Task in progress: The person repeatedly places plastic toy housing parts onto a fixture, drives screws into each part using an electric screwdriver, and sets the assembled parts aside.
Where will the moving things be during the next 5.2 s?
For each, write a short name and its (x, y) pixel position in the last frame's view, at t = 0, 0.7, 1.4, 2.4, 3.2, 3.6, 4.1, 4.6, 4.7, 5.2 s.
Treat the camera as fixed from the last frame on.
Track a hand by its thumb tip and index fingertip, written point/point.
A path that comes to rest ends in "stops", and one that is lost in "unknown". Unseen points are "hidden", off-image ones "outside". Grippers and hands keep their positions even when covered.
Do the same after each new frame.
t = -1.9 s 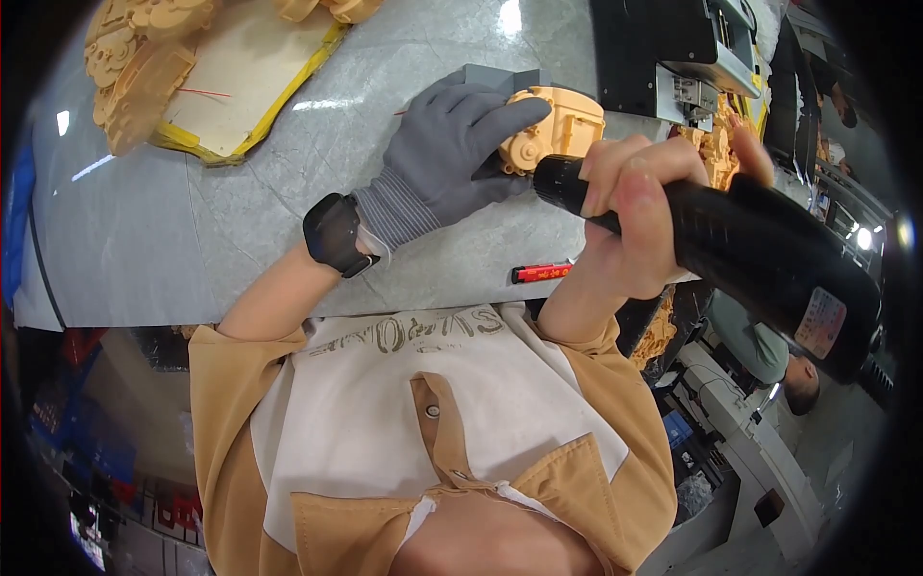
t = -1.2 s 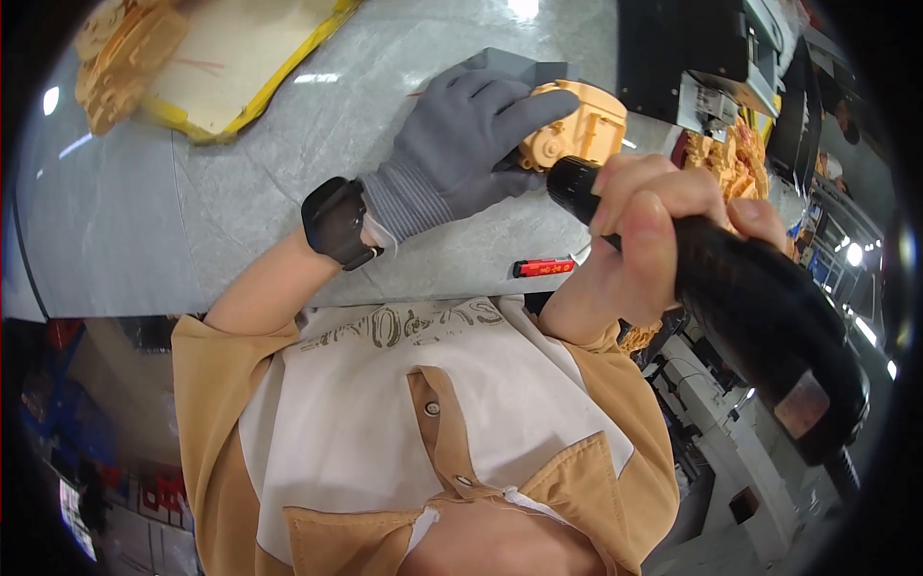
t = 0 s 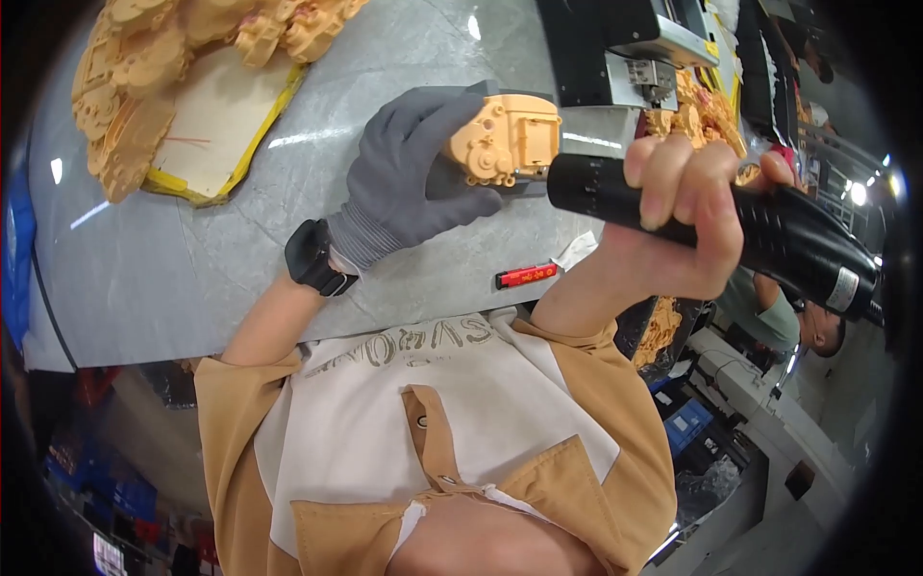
black electric screwdriver: (721, 219) (691, 232) (723, 146) (700, 137) (674, 87) (656, 64) (725, 228) (720, 226) (718, 230) (710, 220)
orange plastic toy housing: (508, 140) (502, 141) (500, 142) (498, 138) (495, 138) (496, 136) (511, 143) (498, 81) (414, 40) (309, 125)
left hand: (490, 192)/(484, 107) (480, 211)/(484, 183) (481, 188)/(463, 98) (475, 178)/(462, 101) (477, 184)/(464, 98) (473, 184)/(469, 95) (464, 191)/(489, 118) (465, 75)/(462, 47) (364, 27)/(412, 22) (237, 135)/(328, 107)
right hand: (725, 193)/(781, 134) (741, 240)/(805, 186) (698, 90)/(753, 69) (646, 82)/(712, 60) (595, 31)/(673, 13) (560, 27)/outside (714, 196)/(749, 167) (654, 170)/(708, 157) (654, 171)/(709, 161) (661, 172)/(706, 155)

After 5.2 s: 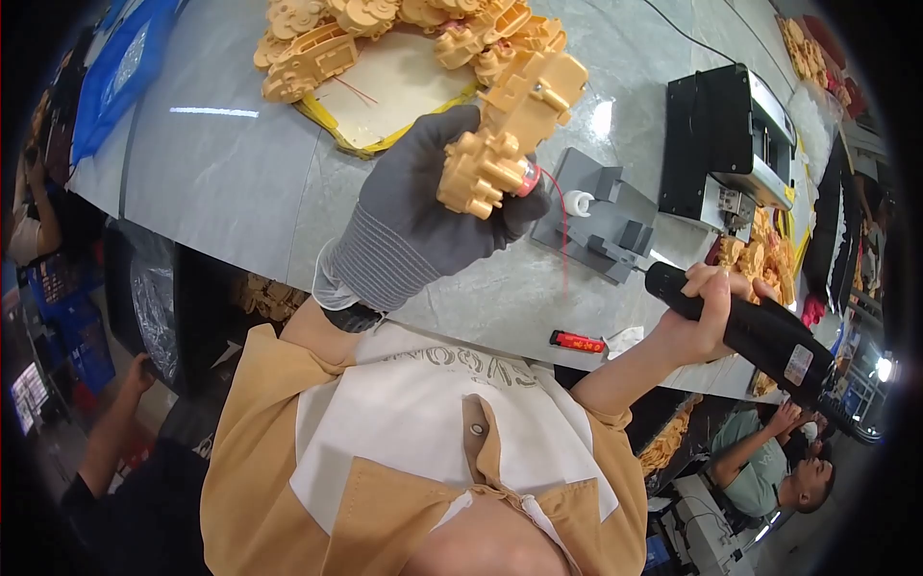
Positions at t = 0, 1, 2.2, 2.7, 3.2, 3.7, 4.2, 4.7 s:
black electric screwdriver: (747, 324) (754, 323) (753, 342) (752, 342) (805, 342) (798, 314) (756, 332) (750, 321)
orange plastic toy housing: (310, 65) (310, 65) (620, 231) (618, 221) (623, 223) (617, 220) stops
left hand: (453, 107)/(521, 128) (165, 273)/(150, 264) (635, 218)/(620, 178) (629, 206)/(662, 186) (652, 242)/(663, 198) (599, 255)/(626, 189) (581, 247)/(624, 190) (581, 246)/(620, 189)
right hand: (722, 275)/(758, 273) (724, 272)/(760, 266) (725, 282)/(759, 288) (726, 281)/(758, 287) (808, 303)/(833, 315) (789, 269)/(816, 271) (734, 282)/(780, 280) (719, 267)/(769, 273)

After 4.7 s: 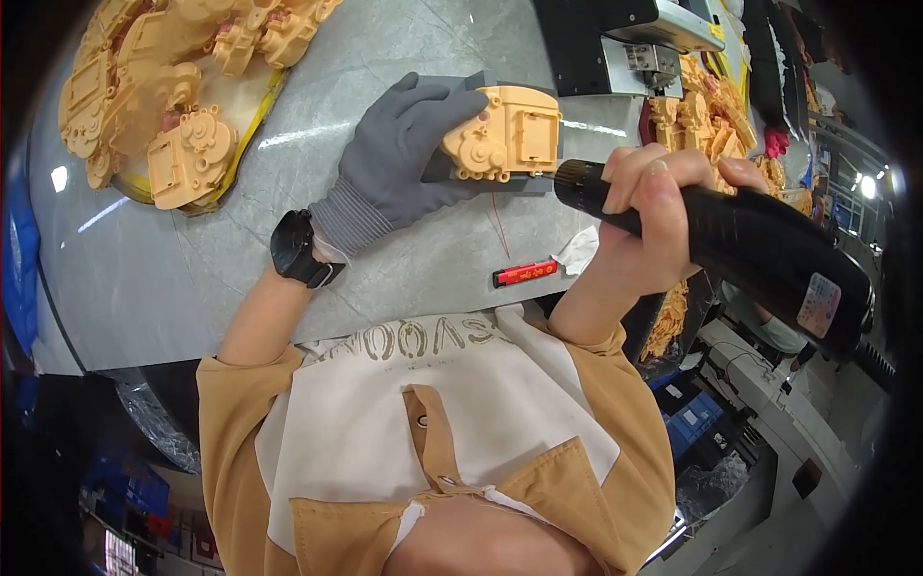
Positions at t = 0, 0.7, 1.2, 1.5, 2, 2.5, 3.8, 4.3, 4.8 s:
black electric screwdriver: (718, 230) (727, 236) (779, 141) (699, 268) (668, 207) (650, 230) (784, 109) (737, 108) (711, 59)
left hand: (471, 182)/(483, 99) (469, 181)/(498, 112) (473, 179)/(497, 104) (474, 179)/(497, 109) (470, 179)/(489, 110) (471, 180)/(486, 108) (476, 178)/(496, 105) (471, 178)/(487, 108) (463, 180)/(481, 112)
right hand: (650, 167)/(730, 151) (696, 191)/(743, 175) (742, 96)/(772, 95) (657, 236)/(758, 180) (564, 146)/(659, 86) (550, 161)/(633, 109) (748, 60)/(787, 71) (631, 41)/(729, 4) (596, 7)/outside

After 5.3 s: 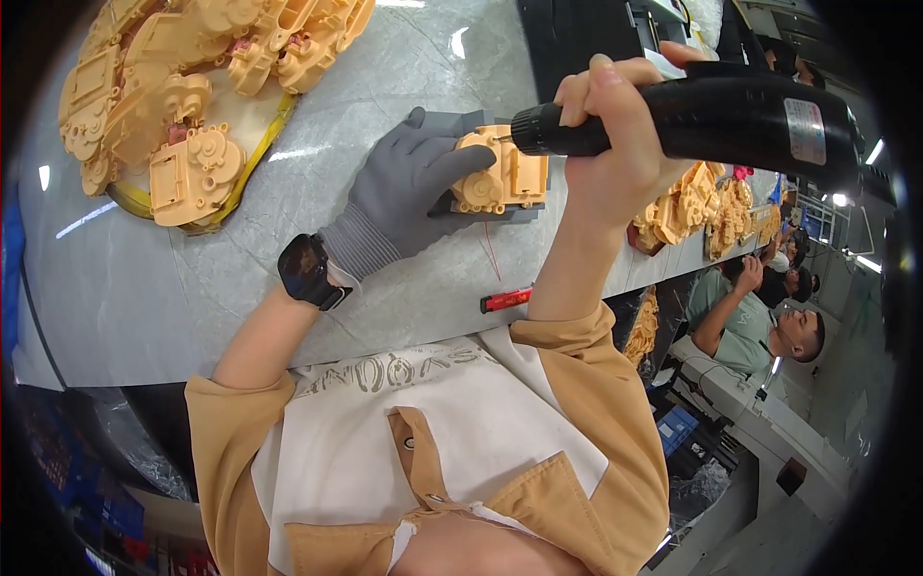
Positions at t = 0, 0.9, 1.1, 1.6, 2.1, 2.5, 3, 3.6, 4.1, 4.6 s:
black electric screwdriver: (692, 118) (691, 120) (691, 120) (680, 109) (687, 144) (691, 249) (686, 247) (688, 243) stops
orange plastic toy housing: (498, 170) (498, 168) (498, 169) (499, 170) (499, 170) (509, 172) (156, 342) hidden hidden hidden
orange plastic toy housing: (195, 176) (195, 176) (195, 176) (195, 176) (195, 176) (195, 176) (195, 176) (193, 176) (186, 168) (173, 186)
right hand: (597, 72)/(664, 37) (594, 70)/(664, 42) (590, 71)/(662, 43) (563, 65)/(601, 64) (614, 104)/(678, 79) (642, 206)/(692, 188) (636, 202)/(688, 178) (646, 197)/(695, 175) (653, 201)/(695, 181) (655, 201)/(695, 183)

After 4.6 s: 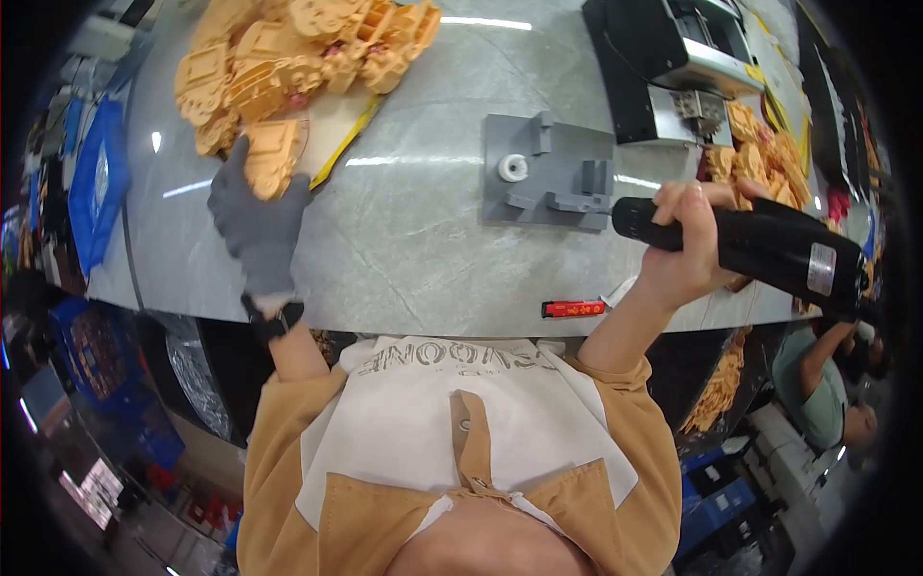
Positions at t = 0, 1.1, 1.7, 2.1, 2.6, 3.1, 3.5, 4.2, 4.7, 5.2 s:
black electric screwdriver: (743, 242) (743, 237) (822, 150) (765, 279) (727, 248) (714, 231) (827, 154) (655, 239) (632, 224) (806, 244)
orange plastic toy housing: (273, 156) (592, 177) (560, 170) (556, 171) (552, 171) (555, 170) (561, 171) (550, 167) (548, 164) (557, 169)
left hand: (300, 179)/(248, 139) (584, 228)/(656, 139) (530, 217)/(543, 140) (521, 211)/(532, 141) (524, 211)/(529, 142) (517, 212)/(532, 145) (519, 211)/(536, 147) (518, 212)/(529, 143) (512, 212)/(527, 141) (519, 214)/(535, 145)
right hand: (694, 189)/(742, 172) (687, 182)/(735, 172) (800, 106)/(831, 110) (735, 223)/(797, 200) (648, 186)/(723, 169) (617, 175)/(692, 166) (792, 107)/(822, 113) (573, 180)/(678, 148) (553, 176)/(625, 121) (834, 238)/(819, 198)

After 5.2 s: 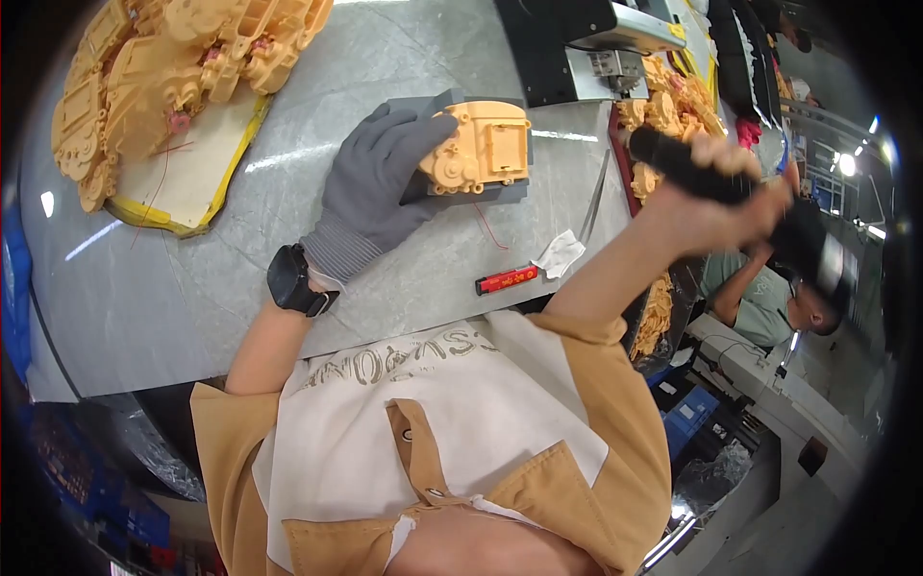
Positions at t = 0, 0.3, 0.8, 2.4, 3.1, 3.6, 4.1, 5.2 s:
black electric screwdriver: (750, 199) (744, 101) (696, 149) (685, 208) (685, 214) (684, 226) (695, 224) (694, 217)
orange plastic toy housing: (476, 147) (476, 147) (470, 148) (476, 148) (207, 384) hidden hidden hidden
orange plastic toy housing: (144, 120) (144, 120) (144, 120) (144, 120) (144, 120) (144, 102) (497, 157) (499, 149)
left hand: (439, 199)/(453, 125) (446, 200)/(454, 123) (439, 195)/(440, 118) (475, 158)/(431, 98) (175, 422)/(177, 406) (156, 122)/(153, 68) (445, 164)/(473, 168) (485, 201)/(539, 121)
right hand: (779, 194)/(760, 156) (733, 63)/(761, 79) (648, 102)/(703, 48) (629, 168)/(683, 143) (690, 210)/(693, 137) (651, 184)/(704, 162) (642, 173)/(698, 159) (647, 167)/(703, 152)

